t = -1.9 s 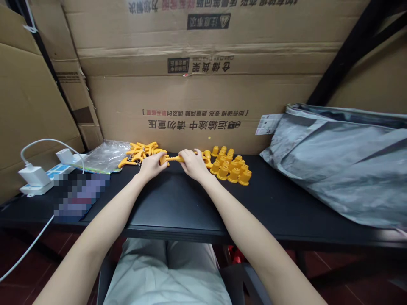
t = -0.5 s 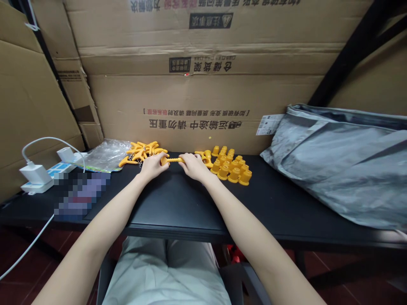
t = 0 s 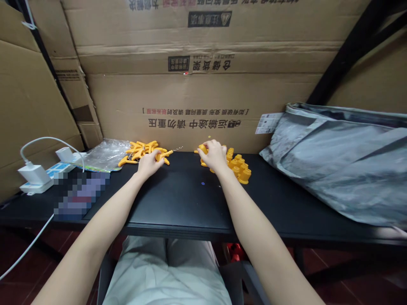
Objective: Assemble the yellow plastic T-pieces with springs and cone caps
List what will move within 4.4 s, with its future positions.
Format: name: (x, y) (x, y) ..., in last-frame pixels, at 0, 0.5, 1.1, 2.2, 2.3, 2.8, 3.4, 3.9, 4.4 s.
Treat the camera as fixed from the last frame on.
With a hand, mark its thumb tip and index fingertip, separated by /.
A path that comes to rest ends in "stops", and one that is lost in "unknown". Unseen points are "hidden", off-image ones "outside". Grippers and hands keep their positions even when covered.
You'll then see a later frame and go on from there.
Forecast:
yellow T-handle with metal spiral: (165, 155) (165, 155) (162, 154) (141, 138) (141, 137) (144, 143) (147, 143) hidden hidden
yellow cone cap: (203, 149) (208, 159) hidden hidden hidden hidden hidden hidden hidden
yellow T-handle with metal spiral: hidden (200, 151) (200, 151) (200, 151) (200, 151) (200, 151) (200, 151) (186, 153) (168, 152)
yellow cone cap: hidden (204, 159) (204, 159) (204, 159) (204, 159) (204, 159) (197, 158) (192, 157) (180, 151)
left hand: (163, 159)/(161, 154) (163, 158)/(161, 155) (160, 158)/(160, 155) (146, 150)/(148, 139) (144, 150)/(147, 138) (149, 148)/(149, 144) (150, 144)/(150, 140) (159, 156)/(162, 151) (164, 156)/(165, 148)
right hand: (199, 149)/(202, 148) (204, 159)/(206, 158) (205, 163)/(207, 160) (207, 152)/(206, 154) (207, 151)/(206, 154) (211, 150)/(209, 153) (200, 161)/(200, 160) (195, 158)/(193, 154) (186, 155)/(178, 153)

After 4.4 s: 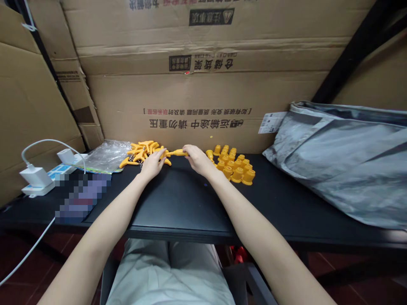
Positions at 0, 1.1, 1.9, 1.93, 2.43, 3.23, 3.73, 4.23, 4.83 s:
yellow T-handle with metal spiral: (169, 153) (169, 158) (169, 160) (169, 160) (169, 161) (168, 157) (168, 158) (167, 157) (160, 152)
yellow cone cap: (182, 152) (184, 157) (184, 159) (184, 159) (185, 161) (200, 151) (214, 150) hidden hidden
left hand: (165, 158)/(166, 149) (168, 161)/(169, 153) (168, 163)/(170, 156) (168, 163)/(170, 156) (169, 164)/(170, 157) (165, 162)/(164, 156) (165, 162)/(164, 156) (165, 161)/(164, 156) (158, 156)/(158, 152)
right hand: (188, 156)/(180, 154) (184, 159)/(180, 156) (182, 162)/(180, 158) (182, 162)/(180, 159) (185, 164)/(182, 161) (197, 152)/(198, 150) (210, 149)/(213, 149) unknown

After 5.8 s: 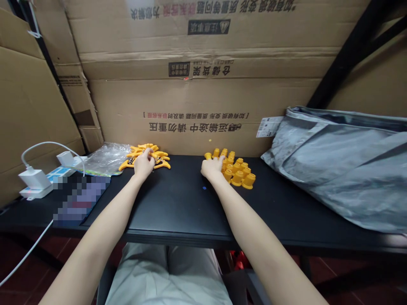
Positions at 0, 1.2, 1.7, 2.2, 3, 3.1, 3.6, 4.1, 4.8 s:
yellow T-handle with metal spiral: hidden (184, 172) (180, 173) (179, 175) (173, 159) (172, 159) (167, 161) (168, 163) (168, 164)
yellow cone cap: (208, 157) (185, 159) (185, 161) (186, 162) (182, 159) (181, 158) (181, 160) stops
left hand: (151, 158)/(153, 153) (147, 152)/(153, 146) (150, 151)/(152, 149) (153, 150)/(155, 146) (174, 162)/(174, 155) (175, 164)/(175, 153) (167, 164)/(168, 157) stops
right hand: (207, 167)/(206, 166) (183, 172)/(186, 170) (186, 169)/(179, 170) (184, 172)/(177, 173) (181, 161)/(176, 159) (181, 160)/(175, 158) (180, 162)/(176, 157) (182, 163)/(179, 160) (183, 165)/(180, 163)

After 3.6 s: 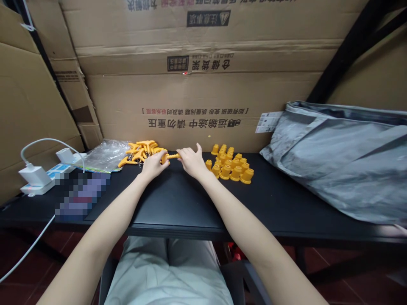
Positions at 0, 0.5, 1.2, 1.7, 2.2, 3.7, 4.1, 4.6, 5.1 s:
yellow T-handle with metal spiral: (167, 157) (167, 159) (167, 160) (167, 160) (165, 155) (159, 151) (154, 147) (147, 156) (151, 158)
yellow cone cap: (181, 156) (181, 158) (182, 159) (183, 158) (200, 149) (197, 157) (200, 163) (201, 162) (201, 159)
left hand: (167, 161)/(167, 153) (167, 163)/(168, 156) (168, 164)/(168, 156) (167, 163)/(168, 156) (164, 159)/(163, 155) (159, 157)/(159, 154) (157, 156)/(158, 149) (145, 160)/(147, 150) (149, 162)/(152, 153)
right hand: (180, 158)/(175, 153) (182, 159)/(178, 156) (183, 161)/(180, 159) (184, 160)/(181, 157) (198, 150)/(199, 147) (199, 158)/(199, 155) (204, 158)/(202, 155) stops

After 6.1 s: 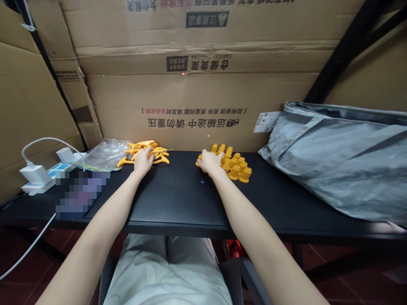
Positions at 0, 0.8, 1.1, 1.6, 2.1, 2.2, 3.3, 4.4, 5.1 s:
yellow T-handle with metal spiral: (153, 153) (160, 156) (160, 155) (162, 158) stops
yellow cone cap: (199, 158) (198, 159) (189, 160) (187, 161) (187, 158) (184, 158) (180, 160) stops
left hand: (153, 154)/(154, 150) (158, 158)/(159, 154) (159, 159)/(158, 153) (161, 162)/(161, 156) (162, 163)/(162, 158) (162, 164)/(162, 158) (164, 164)/(165, 159) stops
right hand: (200, 159)/(203, 156) (200, 161)/(198, 157) (188, 159)/(192, 158) (186, 166)/(186, 161) (193, 161)/(188, 158) (189, 161)/(185, 158) (180, 163)/(175, 157) (182, 153)/(185, 160) (182, 151)/(184, 161)

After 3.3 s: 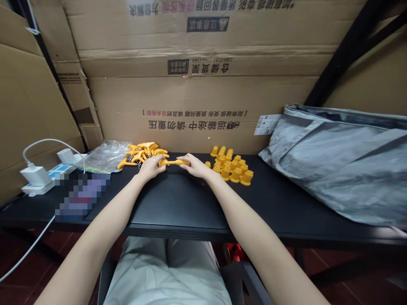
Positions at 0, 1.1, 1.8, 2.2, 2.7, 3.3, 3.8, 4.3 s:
right hand: (181, 165)/(176, 159) (182, 155)/(186, 162) (183, 153)/(185, 163) (182, 160)/(183, 157) (182, 161)/(183, 155) (182, 162)/(182, 157) (184, 152)/(184, 164) (182, 155)/(183, 163)

